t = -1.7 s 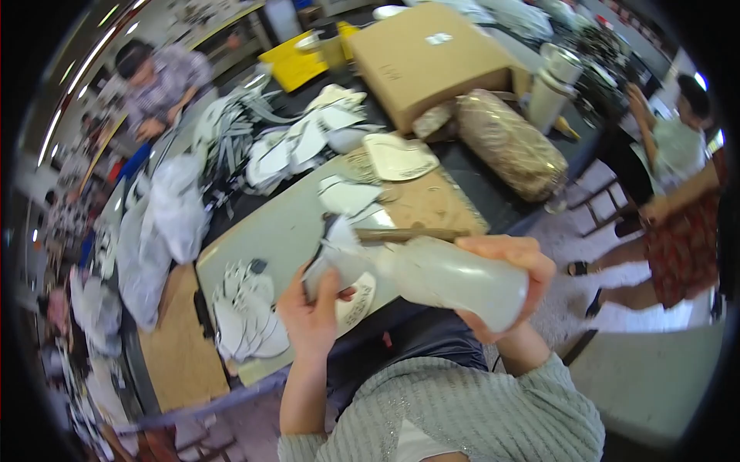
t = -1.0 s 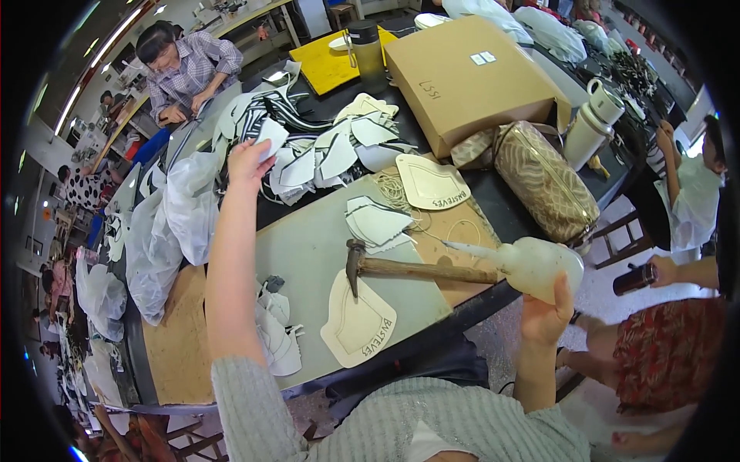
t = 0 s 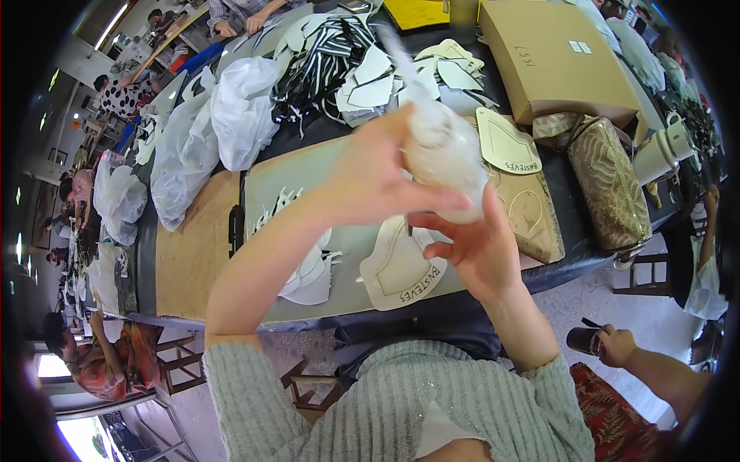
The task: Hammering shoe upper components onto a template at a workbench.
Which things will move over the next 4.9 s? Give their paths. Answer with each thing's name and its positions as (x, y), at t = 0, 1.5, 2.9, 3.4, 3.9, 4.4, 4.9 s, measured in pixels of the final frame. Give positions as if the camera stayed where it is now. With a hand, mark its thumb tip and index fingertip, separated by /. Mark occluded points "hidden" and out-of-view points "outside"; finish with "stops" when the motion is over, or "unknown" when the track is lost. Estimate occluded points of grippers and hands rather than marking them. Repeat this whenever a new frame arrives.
translucent plastic glue bottle: (443, 150) (316, 116) stops
wooden-handled hammer: hidden (458, 224) (491, 266) (492, 250) (481, 271) (480, 267) (473, 264)
white black-edged shoe upper piece: (453, 169) (453, 169) (461, 169) (399, 249) (403, 257) (405, 267) (408, 263)
left hand: (459, 202)/(450, 124) (293, 66)/(292, 73) (451, 172)/(458, 150) (401, 246)/(399, 233) (403, 253)/(396, 225) (403, 269)/(386, 235) (403, 268)/(390, 236)
right hand: (487, 182)/(442, 172) (540, 225)/(526, 208) (483, 270)/(488, 252) (481, 258)/(490, 246) (470, 282)/(484, 276) (470, 275)/(486, 272) (464, 276)/(480, 272)

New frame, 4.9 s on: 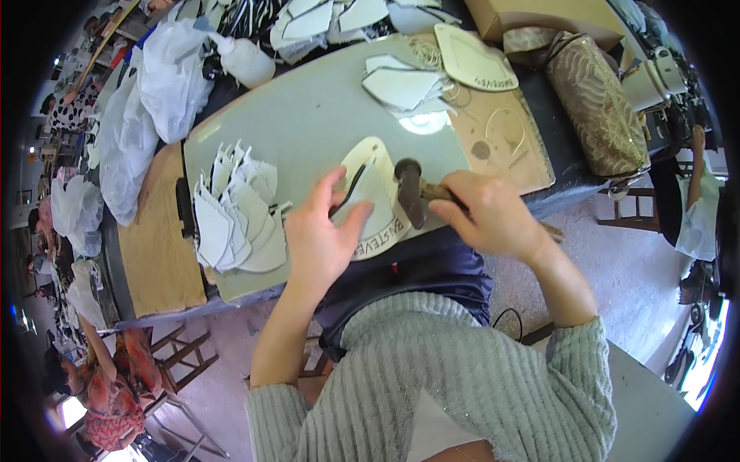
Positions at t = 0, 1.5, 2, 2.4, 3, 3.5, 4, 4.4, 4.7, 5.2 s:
wooden-handled hammer: (445, 195) (431, 206) (432, 198) (421, 223) (426, 221) (416, 185) (412, 170) (425, 156) (420, 155) (416, 157)
left hand: (363, 210)/(342, 175) (344, 216)/(340, 198) (351, 215)/(346, 190) (348, 214)/(343, 191) (343, 221)/(330, 195) (356, 244)/(362, 232) (369, 203)/(357, 182) (363, 192)/(360, 180) (362, 190)/(362, 175) (372, 200)/(370, 181)
right hand: (436, 210)/(454, 203) (423, 217)/(448, 212) (426, 210)/(449, 207) (418, 232)/(441, 224) (419, 234)/(446, 225) (411, 199)/(440, 191) (411, 182)/(438, 169) (428, 172)/(451, 159) (419, 169)/(445, 155) (414, 169)/(440, 154)

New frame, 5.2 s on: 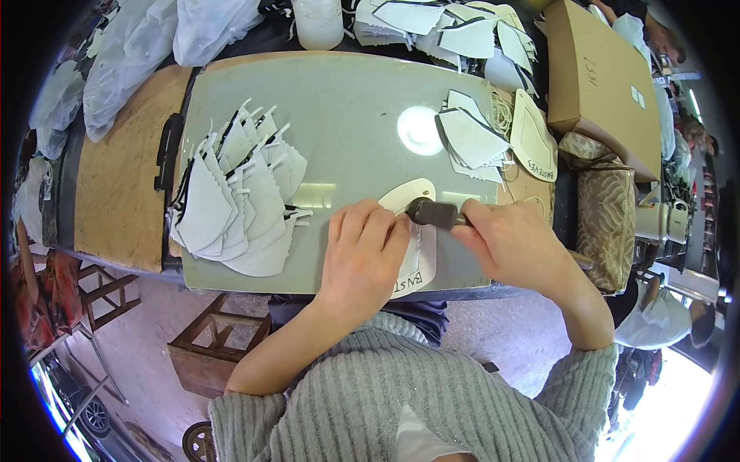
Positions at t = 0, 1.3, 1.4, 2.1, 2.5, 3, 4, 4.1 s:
left hand: (396, 237)/(404, 219) (392, 250)/(397, 227) (392, 250)/(396, 227) (387, 248)/(391, 232) (386, 254)/(390, 231) (376, 256)/(383, 239) (369, 255)/(376, 242) (370, 256)/(378, 243)
right hand: (457, 231)/(483, 226) (453, 235)/(478, 229) (452, 236)/(477, 230) (445, 242)/(472, 237) (451, 235)/(479, 231) (447, 239)/(475, 236) (441, 247)/(470, 244) (442, 244)/(470, 241)

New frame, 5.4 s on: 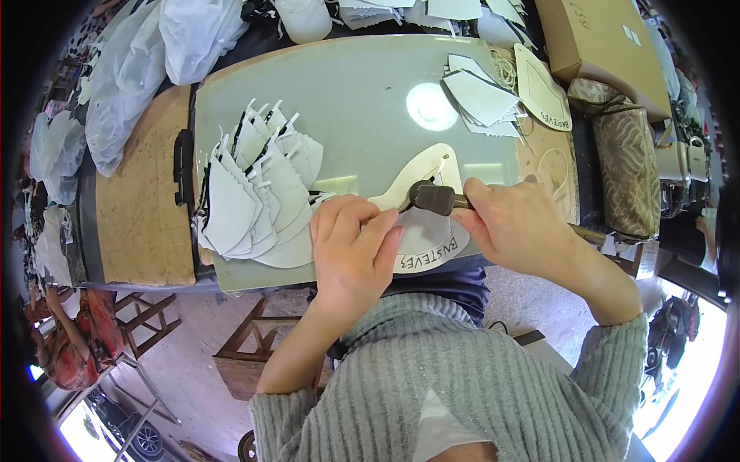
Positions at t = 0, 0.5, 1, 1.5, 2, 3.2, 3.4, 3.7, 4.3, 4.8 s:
wooden-handled hammer: (461, 201) (468, 199) (458, 211) (453, 205) (436, 215) (481, 162) (478, 171) (486, 178) (481, 178) (488, 208)
white black-edged shoe upper piece: (422, 226) (424, 224) (422, 225) (422, 226) (423, 224) (412, 221) (416, 220) (415, 221) (412, 222) (429, 210)
left hand: (393, 234)/(393, 218) (388, 241)/(397, 227) (391, 244)/(392, 228) (389, 244)/(386, 231) (387, 246)/(377, 240) (381, 231)/(377, 228) (406, 199)/(397, 196) (401, 192)/(395, 193) (396, 196)/(393, 192) (439, 233)/(450, 223)
right hand: (456, 217)/(481, 207) (453, 219)/(481, 207) (453, 225)/(482, 213) (453, 219)/(476, 195) (435, 233)/(463, 212) (475, 179)/(493, 181) (476, 182)/(491, 184) (475, 189)/(492, 197) (479, 184)/(498, 182) (471, 202)/(468, 208)

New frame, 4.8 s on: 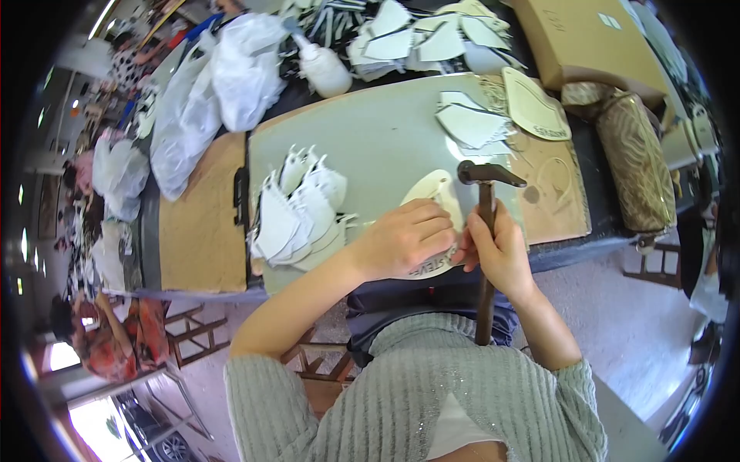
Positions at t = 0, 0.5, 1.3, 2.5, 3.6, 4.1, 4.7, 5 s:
wooden-handled hammer: (487, 219) (474, 211) (506, 198) (498, 210) (472, 219) (469, 219) (466, 218) (465, 192)
white black-edged shoe upper piece: (437, 226) (414, 232) (311, 248) hidden hidden hidden hidden hidden
white black-edged shoe upper piece: (472, 125) (472, 125) (472, 125) (414, 227) (419, 226) (414, 231) stops
left hand: (443, 244)/(450, 234) (416, 219)/(415, 220) (389, 144)/(398, 124) (411, 235)/(398, 206) (413, 237)/(398, 210) (391, 236)/(376, 211) (393, 243)/(389, 223) (395, 242)/(391, 224)
right hand: (469, 215)/(470, 222) (460, 211)/(463, 220) (496, 191)/(491, 196) (482, 208)/(479, 214) (458, 224)/(458, 219) (452, 224)/(456, 216) (453, 223)/(455, 214) (459, 211)/(479, 208)

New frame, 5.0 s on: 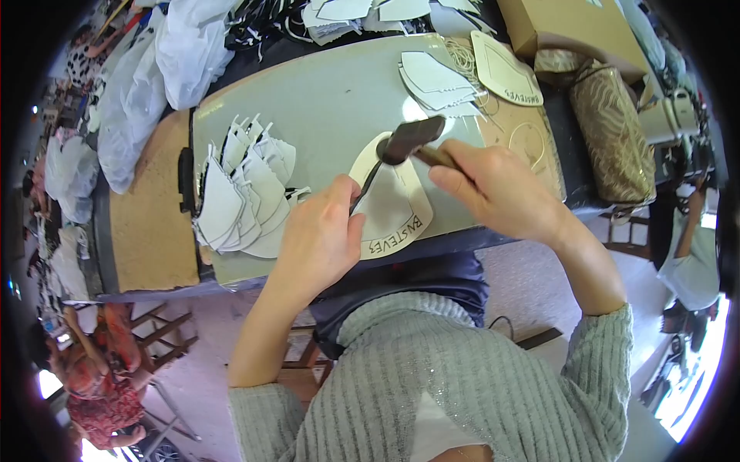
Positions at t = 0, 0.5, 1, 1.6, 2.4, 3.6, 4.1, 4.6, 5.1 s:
wooden-handled hammer: (437, 158) (443, 164) (448, 177) (463, 186) (468, 185) (445, 202) (444, 217) (454, 205) (461, 200)
white black-edged shoe upper piece: (383, 206) (388, 206) (395, 212) (397, 214) (400, 215) (384, 209) stops
left hand: (357, 216)/(352, 196) (371, 207)/(366, 194) (379, 208)/(383, 187) (384, 200)/(388, 178) (387, 204)/(392, 180) outside outside outside outside
right hand: (431, 179)/(453, 177) (439, 183)/(466, 168) (444, 194)/(469, 181) (456, 200)/(468, 188) (456, 198)/(467, 187) (437, 213)/(460, 196) (441, 220)/(456, 201) (452, 210)/(449, 192) (453, 210)/(451, 192)

